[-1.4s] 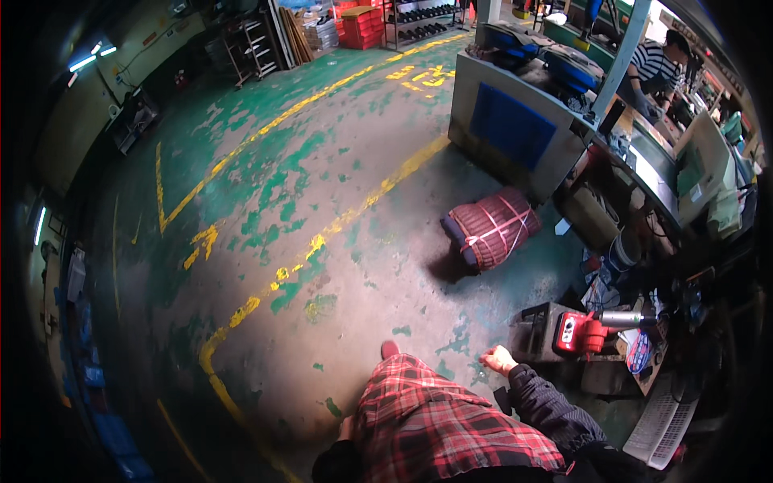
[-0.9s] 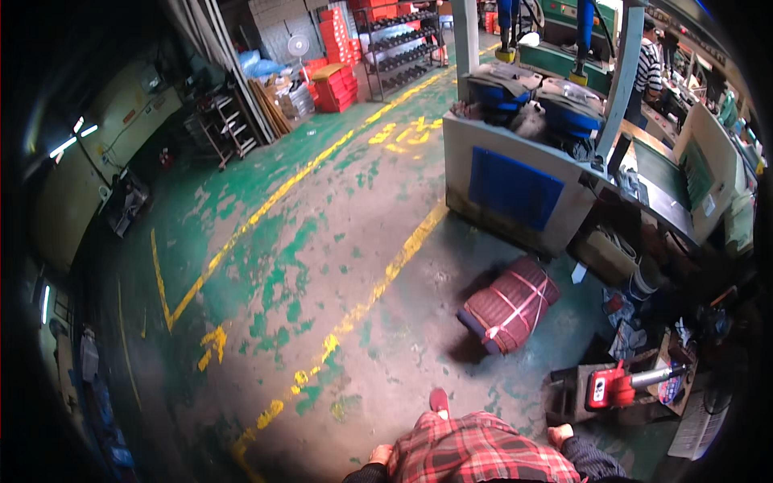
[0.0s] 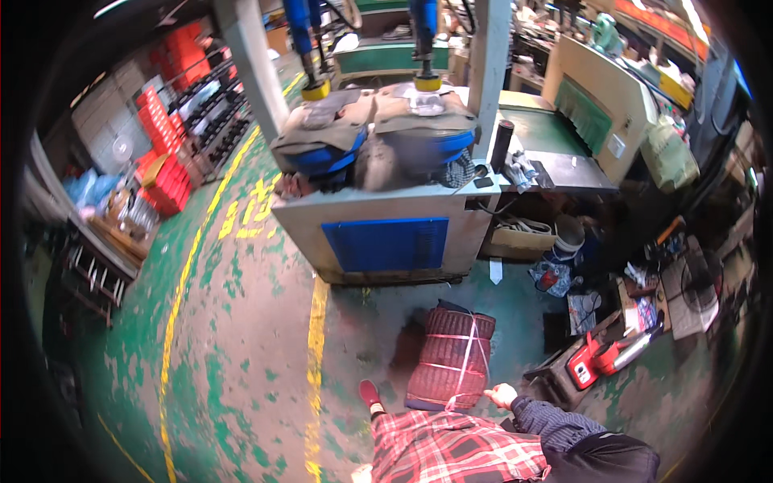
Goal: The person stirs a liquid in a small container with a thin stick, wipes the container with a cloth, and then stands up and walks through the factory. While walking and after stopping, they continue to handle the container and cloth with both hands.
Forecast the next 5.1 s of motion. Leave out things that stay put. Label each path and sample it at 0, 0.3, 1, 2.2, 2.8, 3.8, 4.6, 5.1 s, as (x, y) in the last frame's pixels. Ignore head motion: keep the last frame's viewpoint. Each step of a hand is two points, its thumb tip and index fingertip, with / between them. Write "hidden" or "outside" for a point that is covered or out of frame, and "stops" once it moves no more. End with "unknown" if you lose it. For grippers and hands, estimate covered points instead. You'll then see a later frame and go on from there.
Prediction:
small white cloth: hidden hidden hidden hidden (452, 388) (569, 444) (598, 363) (595, 300)
left hand: (373, 465)/(370, 463) (333, 435)/(330, 434) (338, 387)/(340, 379) (434, 396)/(439, 387) (444, 405)/(464, 375) (570, 460)/(583, 428) (597, 369)/(595, 345) (576, 294)/(574, 294)
right hand: (483, 393)/(491, 400) (455, 393)/(461, 407) (455, 427)/(449, 434) (484, 400)/(473, 393) (447, 405)/(436, 404) (563, 459)/(566, 446) (599, 353)/(593, 356) (597, 290)/(593, 293)

